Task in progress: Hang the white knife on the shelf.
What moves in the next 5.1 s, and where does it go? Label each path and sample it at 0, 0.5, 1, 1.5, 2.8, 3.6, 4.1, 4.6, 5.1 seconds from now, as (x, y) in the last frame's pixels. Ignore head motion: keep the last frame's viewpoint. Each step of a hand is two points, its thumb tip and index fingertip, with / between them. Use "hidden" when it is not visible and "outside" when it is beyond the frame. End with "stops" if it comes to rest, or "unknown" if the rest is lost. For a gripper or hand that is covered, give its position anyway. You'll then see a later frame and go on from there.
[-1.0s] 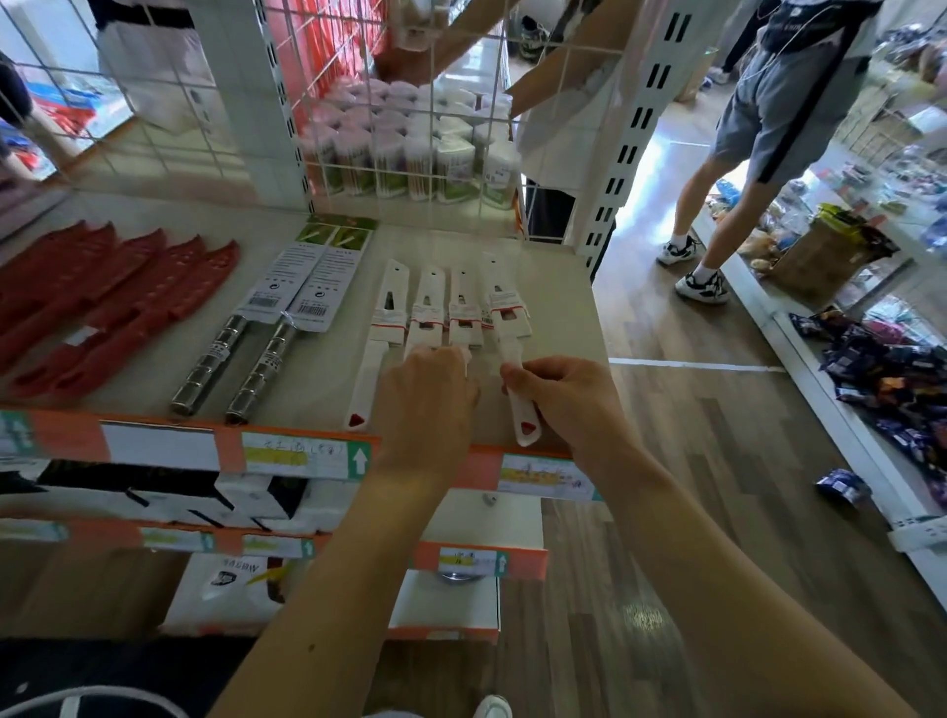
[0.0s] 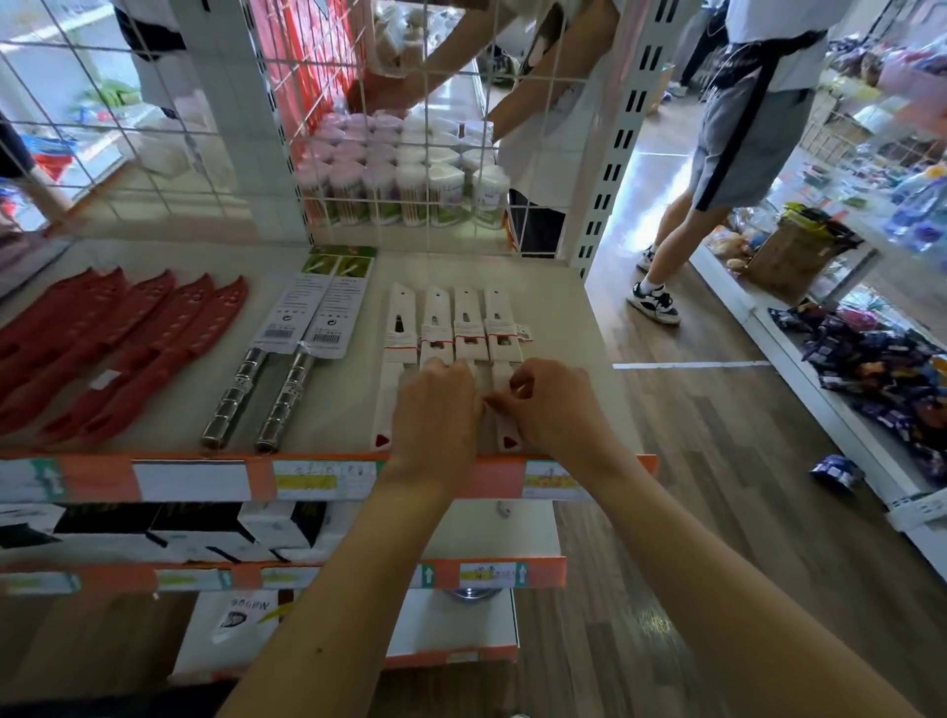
left hand: (477, 379)/(467, 377) (422, 409)/(412, 338) (331, 632)/(318, 530) outside outside outside outside outside outside
right hand: (492, 383)/(508, 394) (488, 399)/(499, 355) (401, 616)/(414, 542) outside outside outside outside outside outside

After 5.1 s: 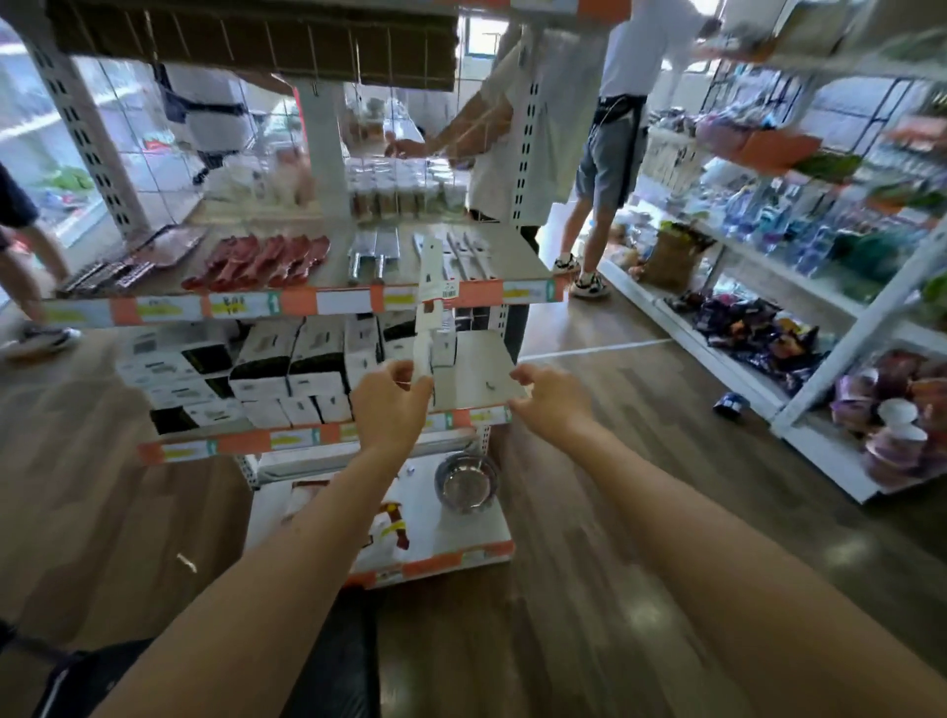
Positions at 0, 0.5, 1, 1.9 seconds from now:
white knife with tag: (429, 311) (491, 223) (514, 215) (520, 228)
left hand: (426, 370)/(413, 362) (485, 267)/(474, 268) (512, 251)/(507, 258) (513, 264)/(507, 265)
right hand: (512, 395)/(510, 368) (528, 294)/(527, 284) (528, 255)/(525, 248) (526, 255)/(524, 250)

